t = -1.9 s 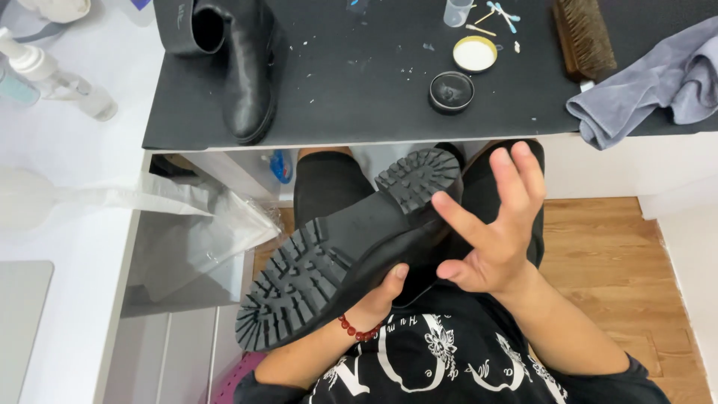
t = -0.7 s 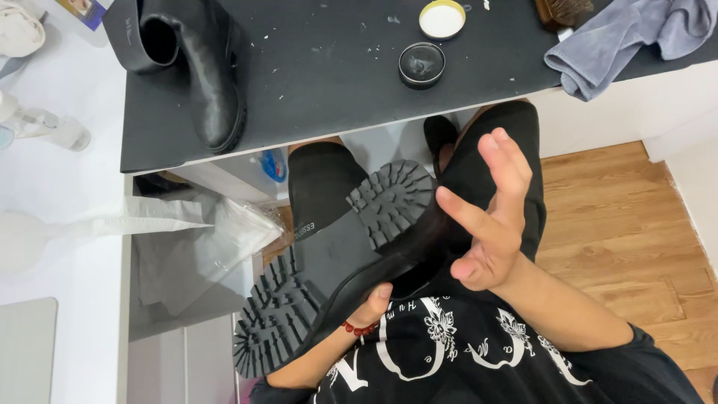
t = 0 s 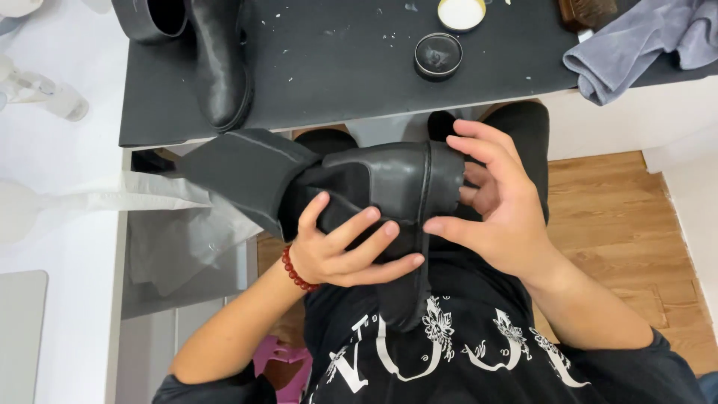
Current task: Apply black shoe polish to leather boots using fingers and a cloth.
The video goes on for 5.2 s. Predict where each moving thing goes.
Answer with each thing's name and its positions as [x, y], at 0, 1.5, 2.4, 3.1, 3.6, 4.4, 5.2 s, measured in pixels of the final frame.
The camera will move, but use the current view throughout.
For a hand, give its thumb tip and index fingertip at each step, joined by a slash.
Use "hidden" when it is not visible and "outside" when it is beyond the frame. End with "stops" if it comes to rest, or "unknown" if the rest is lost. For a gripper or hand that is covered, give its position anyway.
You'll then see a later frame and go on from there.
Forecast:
black leather boot with lug sole: [342, 202] [348, 225] [341, 207] [331, 225] [329, 249] [348, 237] [346, 231]
left hand: [392, 245]/[422, 253] [403, 245]/[386, 182] [387, 213]/[368, 165] [392, 259]/[375, 194] [392, 281]/[373, 207] [397, 273]/[390, 202] [396, 256]/[385, 194]
right hand: [435, 223]/[444, 141] [467, 244]/[438, 193] [467, 70]/[462, 48] [487, 222]/[459, 176] [450, 299]/[430, 241] [463, 306]/[434, 241] [446, 297]/[422, 238]

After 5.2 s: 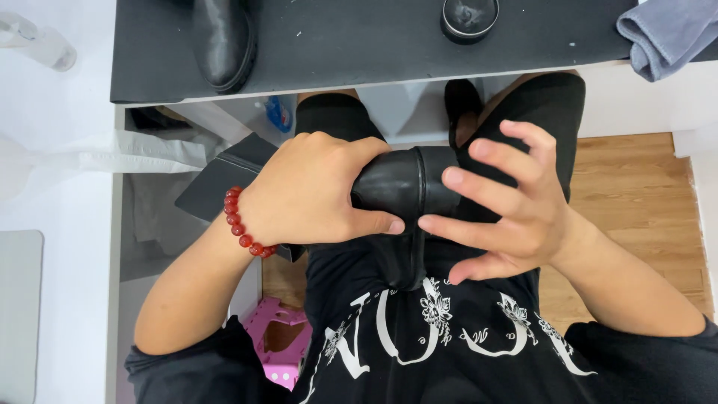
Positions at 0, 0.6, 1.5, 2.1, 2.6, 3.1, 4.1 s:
black leather boot with lug sole: [342, 204] [343, 207] [343, 200] [342, 202] [344, 210] [349, 224] [345, 211]
left hand: [396, 233]/[387, 164] [392, 216]/[373, 162] [392, 209]/[377, 152] [388, 207]/[371, 155] [391, 228]/[377, 164] [406, 281]/[401, 191] [397, 232]/[379, 170]
right hand: [450, 280]/[427, 214] [446, 266]/[435, 207] [441, 247]/[434, 182] [434, 257]/[430, 199] [444, 251]/[437, 178] [502, 275]/[462, 192] [452, 268]/[432, 199]

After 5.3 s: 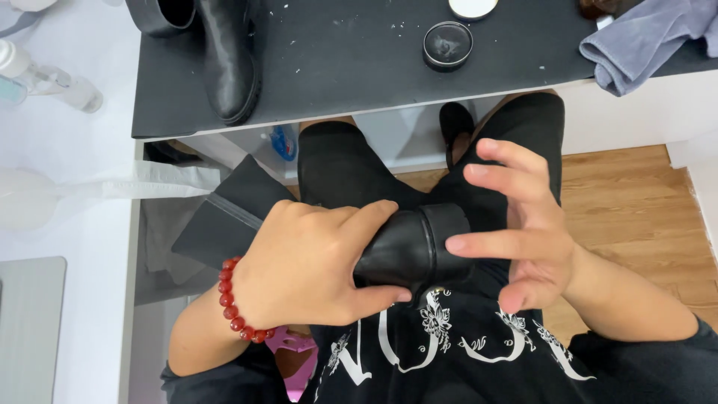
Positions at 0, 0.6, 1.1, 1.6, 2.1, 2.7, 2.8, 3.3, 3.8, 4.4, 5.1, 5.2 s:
black leather boot with lug sole: [337, 238] [313, 233] [337, 194] [353, 125] [355, 116] [346, 119] [343, 116] stops
left hand: [400, 299]/[393, 212] [377, 273]/[389, 194] [382, 192]/[365, 145] [351, 69]/[351, 93] [350, 77]/[347, 99] [353, 84]/[351, 95] [351, 81]/[349, 95] stops
right hand: [507, 310]/[454, 242] [449, 276]/[439, 222] [575, 55]/[522, 51] [449, 67]/[452, 31] [437, 80]/[446, 41] [385, 75]/[369, 38] [379, 82]/[362, 46] [371, 70]/[355, 41] [377, 71]/[356, 54] [379, 50]/[363, 42] [390, 58]/[372, 44] [386, 61]/[370, 45]

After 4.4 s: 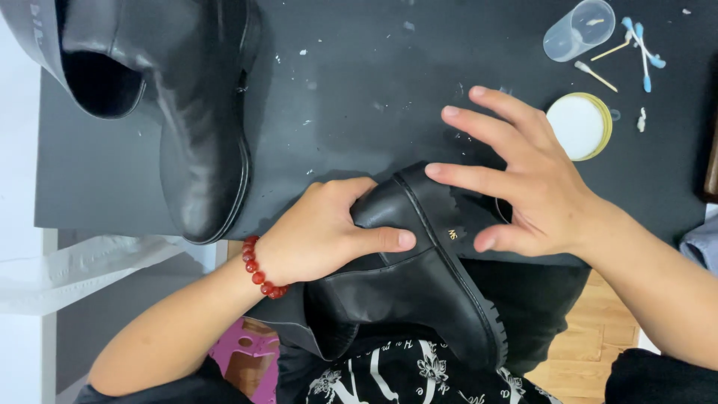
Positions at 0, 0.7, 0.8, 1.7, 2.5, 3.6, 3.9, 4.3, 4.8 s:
right hand: [474, 248]/[434, 173] [492, 282]/[453, 198] [482, 275]/[448, 193] [465, 317]/[463, 227] [466, 327]/[463, 241] [442, 326]/[431, 231] [445, 326]/[441, 227] [449, 340]/[448, 243] [471, 335]/[473, 239]

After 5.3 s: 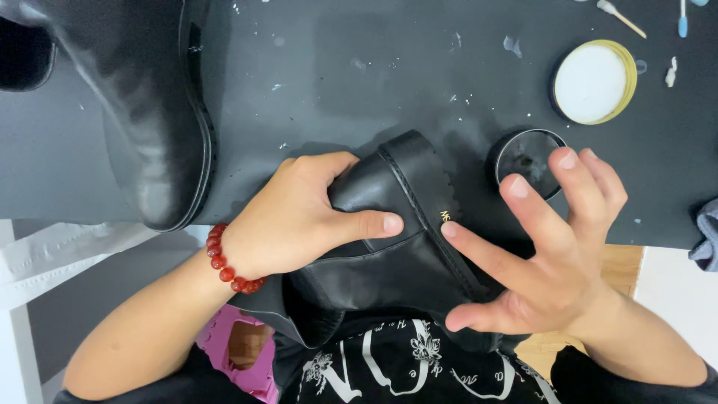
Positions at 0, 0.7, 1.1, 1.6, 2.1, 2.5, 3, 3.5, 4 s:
black leather boot with lug sole: [372, 258] [370, 259] [372, 262] [333, 335] [348, 357] [349, 352] [351, 354] [372, 351] [360, 343]
left hand: [394, 226]/[370, 197] [393, 223]/[369, 196] [399, 226]/[373, 196] [414, 389]/[401, 305] outside/[418, 345] [388, 403]/[423, 346] outside/[423, 355] [396, 377]/[441, 368] [383, 389]/[424, 348]
right hand: [451, 321]/[453, 220] [461, 285]/[448, 186] [456, 300]/[434, 192] outside/[466, 348] outside/[456, 350] outside/[455, 371] outside/[474, 334] [571, 259]/[611, 186] [511, 230]/[550, 172]

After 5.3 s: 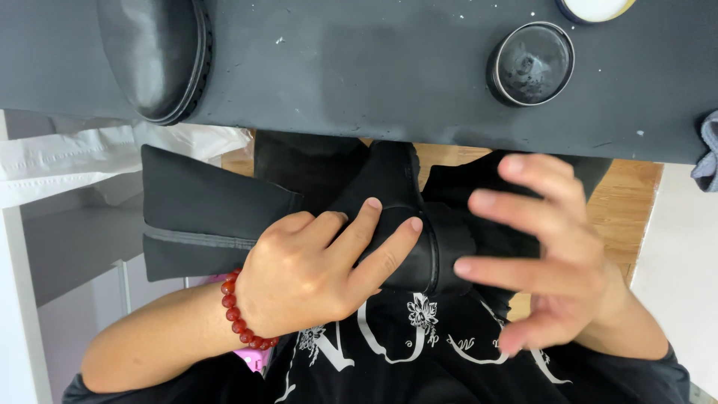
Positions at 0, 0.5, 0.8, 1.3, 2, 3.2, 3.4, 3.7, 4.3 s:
black leather boot with lug sole: [331, 230] [339, 222] [340, 221] [331, 216] [338, 218] [340, 230] [338, 234] [339, 232] [346, 227]
left hand: [373, 258]/[412, 216] [387, 276]/[418, 212] [385, 273]/[413, 209] [380, 259]/[408, 184] [396, 262]/[406, 179] [395, 283]/[416, 204] [385, 293]/[418, 217] [377, 302]/[427, 228] [389, 257]/[436, 236]
right hand: [508, 358]/[460, 259] [511, 352]/[458, 252] [517, 340]/[458, 244] [496, 342]/[468, 249] [463, 319]/[458, 242] [503, 321]/[450, 239] [512, 310]/[448, 223] [549, 364]/[459, 266] [523, 332]/[455, 244]

